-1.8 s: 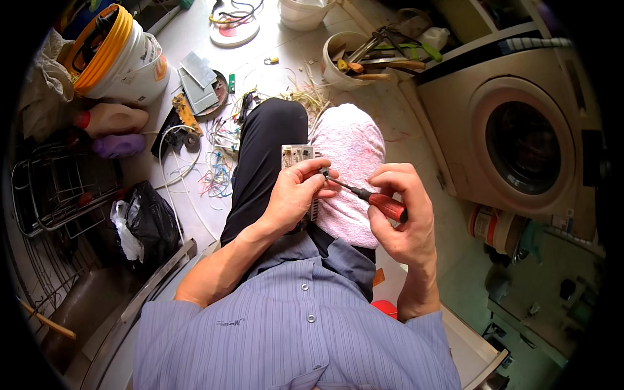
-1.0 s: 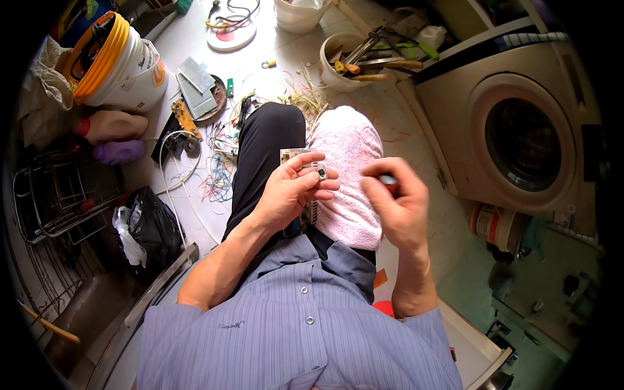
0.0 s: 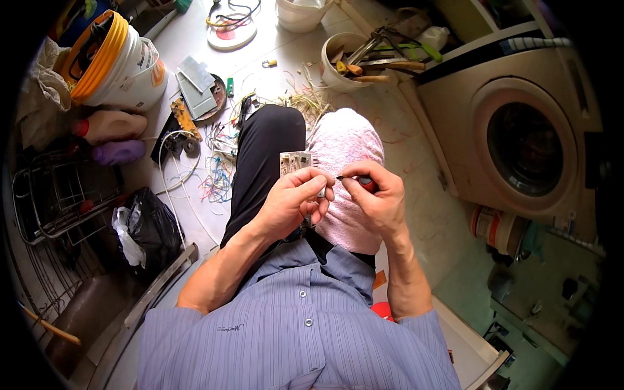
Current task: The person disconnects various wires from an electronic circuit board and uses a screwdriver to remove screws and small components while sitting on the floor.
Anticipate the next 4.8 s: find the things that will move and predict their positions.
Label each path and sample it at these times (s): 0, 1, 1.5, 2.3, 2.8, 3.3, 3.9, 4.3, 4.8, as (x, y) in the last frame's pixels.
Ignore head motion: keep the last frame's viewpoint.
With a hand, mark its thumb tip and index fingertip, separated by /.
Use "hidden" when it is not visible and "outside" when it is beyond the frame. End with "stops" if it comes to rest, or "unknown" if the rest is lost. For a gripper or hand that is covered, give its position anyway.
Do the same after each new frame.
red and black screwdriver: (367, 182) (363, 189) (355, 196) (361, 187) (362, 183) (408, 178) (410, 162) (411, 153) (412, 143)
small silver metal component: (331, 180) (335, 189) (333, 188) (334, 191) (335, 193) hidden hidden hidden (295, 147)
small black component piece: hidden hidden hidden (337, 190) (339, 192) (388, 171) (368, 217) (379, 188) (396, 135)
left hand: (321, 179)/(331, 181) (325, 181)/(332, 191) (324, 183)/(327, 192) (326, 187)/(332, 193) (329, 187)/(334, 196) (319, 181)/(327, 178) (315, 193)/(323, 189) (320, 191)/(325, 186) (288, 157)/(299, 133)
right hand: (346, 183)/(345, 175) (347, 187)/(347, 189) (341, 191)/(341, 184) (346, 191)/(344, 195) (347, 190)/(347, 194) (395, 176)/(392, 178) (370, 218)/(369, 221) (364, 204)/(363, 205) (400, 138)/(398, 140)

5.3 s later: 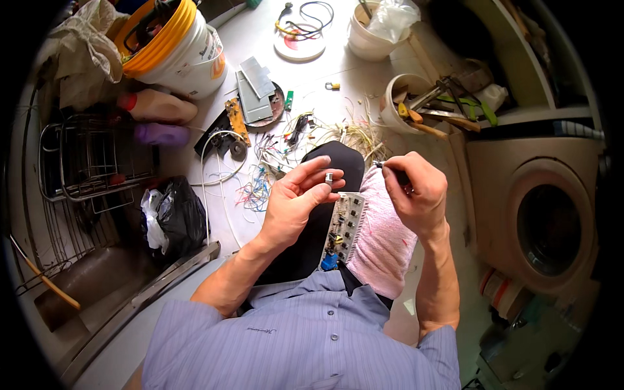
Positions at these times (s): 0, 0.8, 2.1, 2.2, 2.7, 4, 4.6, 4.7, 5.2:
red and black screwdriver: (402, 177) (337, 174) (413, 195) (405, 207) (393, 247) (405, 247) (393, 247) (396, 246) (409, 231)
small silver metal component: (329, 178) (308, 167) (288, 138) (315, 147) (380, 225) (380, 230) (374, 223) hidden hidden
left hand: (326, 185)/(328, 160) (305, 166)/(309, 173) (291, 139)/(296, 124) (315, 150)/(326, 125) (373, 217)/(392, 194) (368, 227)/(379, 228) (372, 225)/(382, 216) (349, 201)/(359, 189) (256, 177)/(259, 177)
right hand: (387, 170)/(390, 166) (330, 169)/(333, 166) (401, 186)/(403, 183) (388, 196)/(393, 189) (377, 234)/(385, 219) (383, 239)/(387, 234) (376, 237)/(381, 228) (377, 236)/(382, 220) (396, 223)/(399, 214)

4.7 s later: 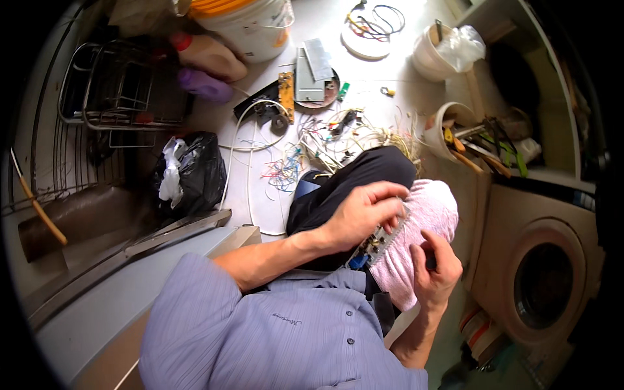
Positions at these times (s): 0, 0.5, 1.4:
red and black screwdriver: (430, 259) (438, 248) (439, 251)
left hand: (399, 206)/(407, 197) (289, 154)/(292, 156) (316, 120)/(316, 119)
right hand: (414, 245)/(424, 232) (429, 238)/(434, 231) (435, 235)/(436, 234)

